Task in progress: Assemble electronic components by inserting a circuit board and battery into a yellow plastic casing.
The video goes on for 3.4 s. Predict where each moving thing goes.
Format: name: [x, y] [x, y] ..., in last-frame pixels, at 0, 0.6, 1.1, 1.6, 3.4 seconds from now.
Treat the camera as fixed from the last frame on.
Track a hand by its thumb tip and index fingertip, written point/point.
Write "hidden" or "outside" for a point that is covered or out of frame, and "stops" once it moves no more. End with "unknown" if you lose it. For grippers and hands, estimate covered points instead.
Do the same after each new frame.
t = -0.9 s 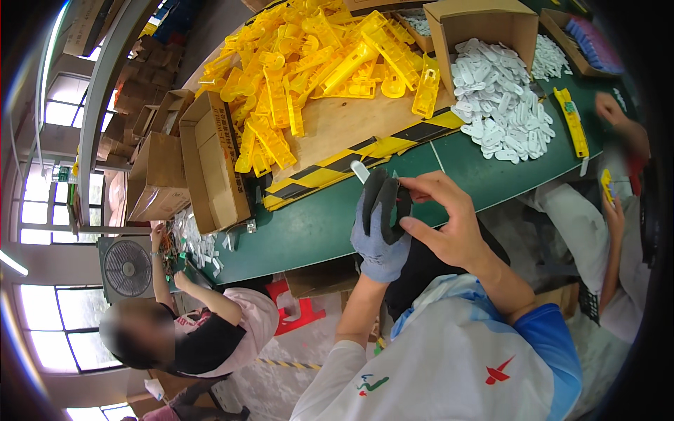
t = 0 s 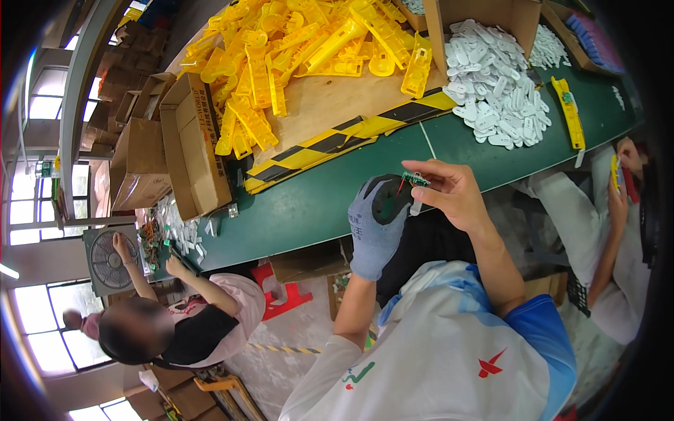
green circuit board with wires and white tab: [415, 180] [412, 179] [405, 193] [404, 195] [396, 195]
yellow plastic casing: [253, 123] [253, 123] [253, 123] [253, 123] [349, 173]
left hand: [406, 201]/[399, 184] [403, 200]/[401, 187] [383, 203]/[384, 173] [395, 203]/[391, 193] [357, 197]/[325, 166]
right hand: [415, 192]/[406, 167] [423, 184]/[421, 173] [415, 198]/[410, 187] [412, 202]/[410, 194] [405, 196]/[405, 188]

